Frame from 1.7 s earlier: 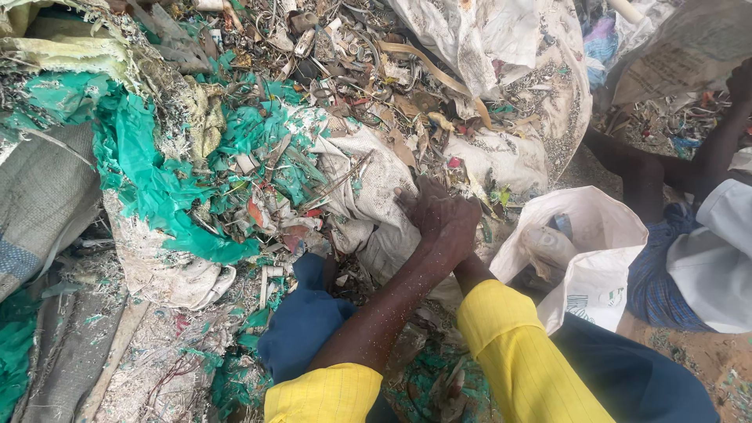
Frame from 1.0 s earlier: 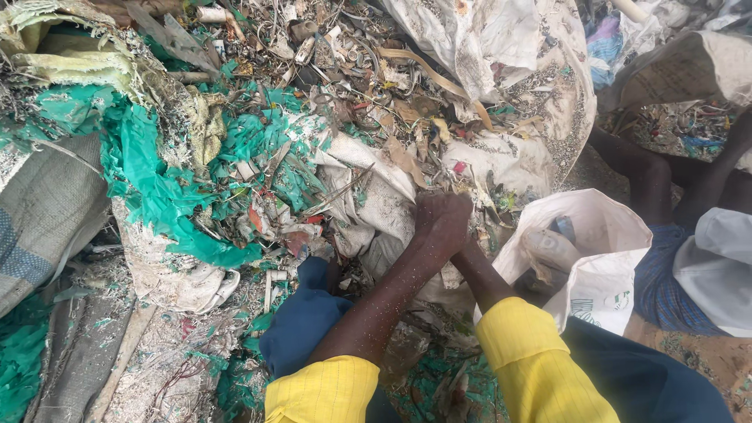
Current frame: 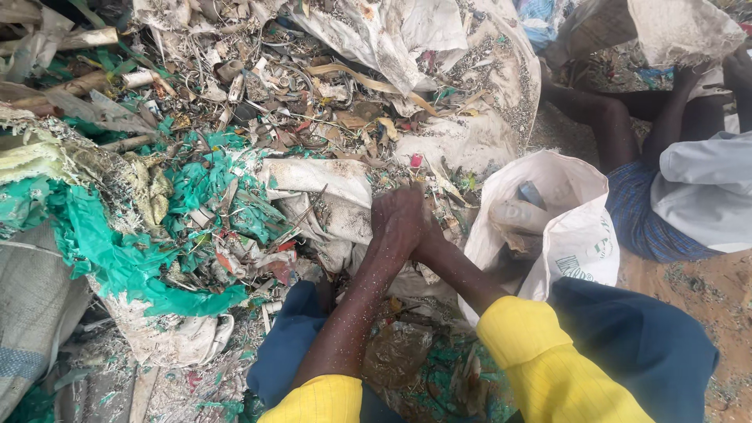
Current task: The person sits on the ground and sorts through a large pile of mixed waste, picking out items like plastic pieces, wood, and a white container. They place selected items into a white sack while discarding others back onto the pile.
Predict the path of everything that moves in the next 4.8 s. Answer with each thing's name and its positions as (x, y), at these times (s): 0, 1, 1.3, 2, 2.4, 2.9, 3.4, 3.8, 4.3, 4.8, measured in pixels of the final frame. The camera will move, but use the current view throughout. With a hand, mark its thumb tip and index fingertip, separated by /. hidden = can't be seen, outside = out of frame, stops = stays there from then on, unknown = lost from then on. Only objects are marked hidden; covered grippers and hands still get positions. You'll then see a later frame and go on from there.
crumpled off-white woven sack: (331, 211) (334, 202) (334, 202) (334, 191) (331, 198) (342, 198) (339, 199) (340, 196) (331, 195) (332, 192)
left hand: (424, 207)/(415, 193) (427, 215)/(420, 206) (426, 216)/(422, 214) (410, 217)/(411, 217) (416, 205)/(426, 198) (424, 198)/(422, 194) (422, 198)/(412, 185) (386, 185)/(371, 163) (379, 184)/(371, 159) (402, 205)/(401, 199)
right hand: (390, 236)/(395, 210) (422, 223)/(402, 218) (423, 227)/(407, 217) (407, 212)/(405, 195) (395, 119)/(401, 101) (339, 137)/(339, 108) (360, 181)/(361, 156) (365, 206)/(361, 178) (368, 209)/(364, 188) (390, 65)/(405, 22)

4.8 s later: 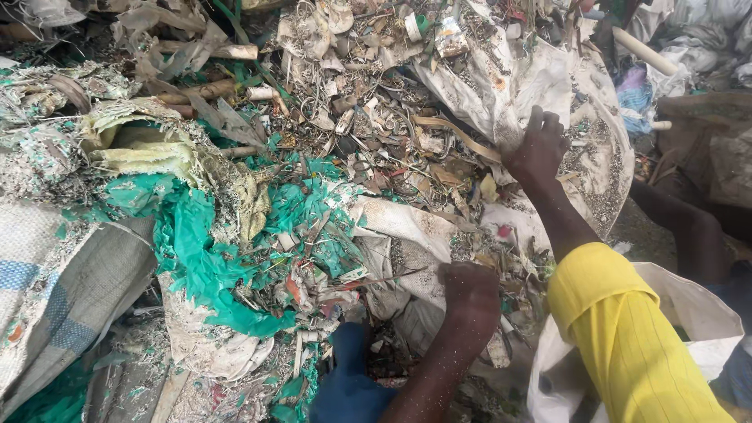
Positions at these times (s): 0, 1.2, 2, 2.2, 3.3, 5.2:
large stained white sack: (499, 80) (498, 73) (507, 104) (504, 113) (471, 122) hidden
crumpled off-white woven sack: (409, 261) (411, 267) (421, 284) (422, 285) (409, 275) (436, 262)
left hand: (482, 300)/(482, 292) (495, 310)/(490, 294) (477, 310)/(476, 298) (482, 313)/(481, 303) (487, 312)/(487, 301) (460, 305)/(449, 289)
right hand: (502, 146)/(533, 109) (480, 148)/(499, 142) (487, 189)/(505, 182) (489, 192)/(503, 183) (520, 192)/(511, 196) unknown

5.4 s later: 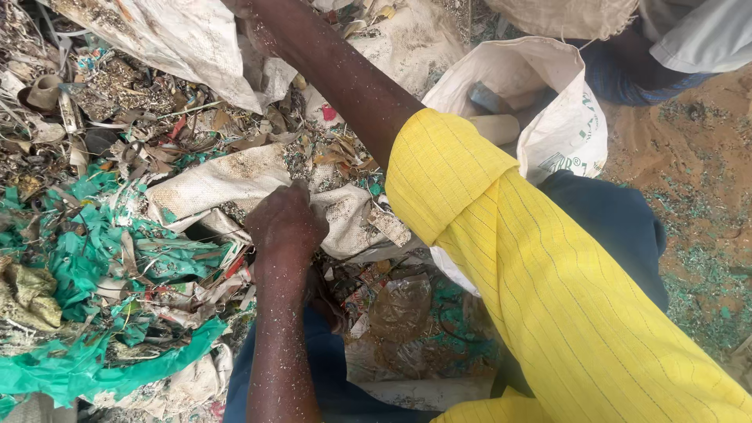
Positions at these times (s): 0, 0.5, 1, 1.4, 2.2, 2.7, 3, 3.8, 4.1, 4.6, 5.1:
large stained white sack: (165, 35) outside outside outside outside (214, 24) outside (236, 20) (232, 2) (232, 6) (237, 35)
crumpled off-white woven sack: (247, 190) (188, 223) (181, 244) (181, 285) (282, 331) (387, 266) stops
left hand: (316, 207)/(299, 201) (322, 197)/(316, 185) (323, 195)/(321, 185) (292, 197)/(289, 188) (262, 191)/(243, 177) (293, 226)/(276, 213) (300, 253)/(269, 240) (303, 218)/(262, 193) (300, 209)/(242, 189) (269, 214)/(242, 196) (259, 219)/(232, 199)
right hand: (268, 17)/(277, 26) outside (235, 39)/(225, 27) (255, 56)/(233, 48) (303, 120)/(312, 122) (267, 247)/(276, 221) (218, 210)/(252, 195) (217, 196)/(236, 194) (215, 188)/(223, 188) (225, 193)/(237, 184) (378, 129)/(399, 90)

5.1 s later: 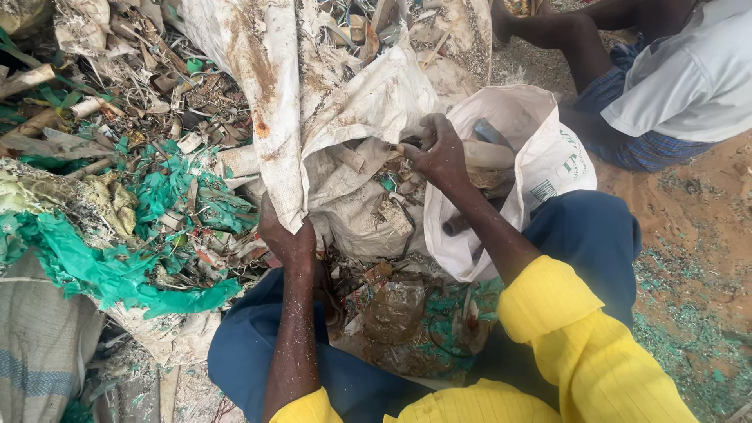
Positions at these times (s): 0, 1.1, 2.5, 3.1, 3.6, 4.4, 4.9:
large stained white sack: (305, 71) (299, 59) (336, 101) (321, 108) (347, 111) (346, 137) (351, 131)
left hand: (296, 203)/(279, 184) (274, 196)/(274, 194) (296, 227)/(241, 217) (359, 223)/(333, 187) (320, 176)/(310, 127) (321, 179)/(294, 140) (297, 198)/(282, 170)
right hand: (397, 150)/(417, 123) (428, 106)/(414, 92) (419, 128)/(413, 116) (422, 149)/(426, 115) (372, 204)/(360, 156) (315, 221)/(310, 181) (271, 210)/(276, 179)

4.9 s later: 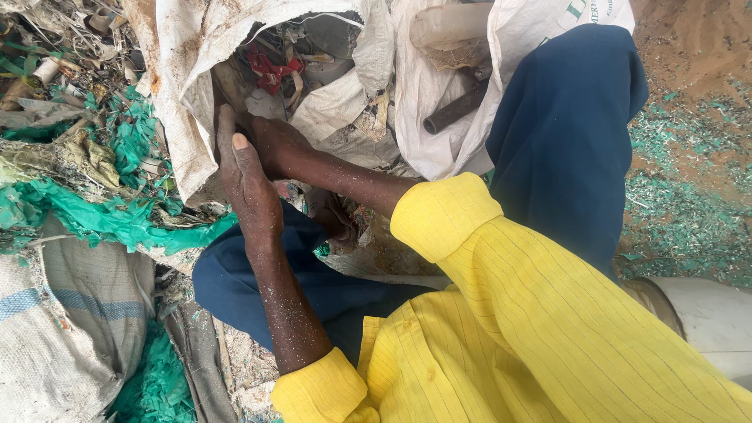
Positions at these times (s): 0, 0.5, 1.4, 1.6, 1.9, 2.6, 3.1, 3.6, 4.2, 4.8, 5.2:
large stained white sack: (259, 41) (248, 51) (257, 90) stops
white sack with green print: (488, 71) (488, 71) (488, 71) (488, 71) (488, 71) (488, 71) (488, 71) (488, 71) (488, 71) (488, 71) (456, 86)
long split grey pipe piece: hidden (261, 116) (425, 118) (472, 107) (464, 63) (357, 68) (366, 56) (395, 62) (420, 31) (389, 22) (376, 38)
left hand: (236, 137)/(224, 109) (215, 149)/(216, 115) (416, 140)/(389, 111) (430, 142)/(403, 114) (438, 147)/(419, 134) (379, 171)/(370, 154) (383, 169)/(373, 165) (391, 174)/(381, 166) (400, 182)/(376, 179) (386, 162)/(384, 170) (405, 169)/(398, 170)
right hand: (240, 156)/(237, 122) (285, 146)/(279, 114) (544, 88)/(517, 75) (561, 94)/(535, 60) (441, 68)/outside (339, 150)/(335, 115) (343, 126)/(334, 93) (366, 39)/(354, 5) outside (381, 4)/outside (370, 56)/outside

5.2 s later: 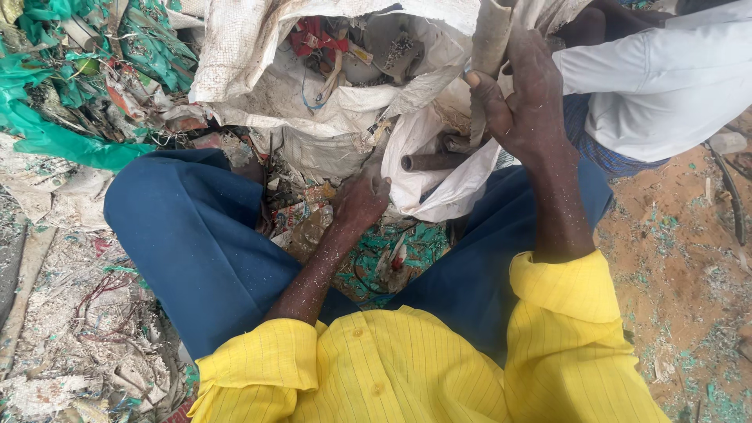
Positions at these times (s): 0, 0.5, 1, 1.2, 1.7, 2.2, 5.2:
white sack with green print: (458, 135) (482, 122) (535, 121) (529, 127) (510, 113) (483, 109) (451, 109)
long split grey pipe piece: (488, 65) (433, 127) (438, 129) (440, 129) (445, 131) (405, 140) (396, 134)
wide grey-white plastic container: (394, 45) (394, 45) (394, 45) (394, 45) (394, 45) (394, 45) (363, 29)
left hand: (388, 181)/(377, 178) (392, 188)/(380, 192) (362, 169)/(357, 182) (358, 166)/(354, 181) (364, 171)/(364, 185) (367, 180)/(365, 193) unknown
right hand: (470, 75)/(497, 25) (481, 121)/(484, 76) (403, 138)/(412, 101) (408, 137)/(416, 96) (408, 170)/(408, 148) (397, 191)/(396, 166) (393, 24)/(390, 11)

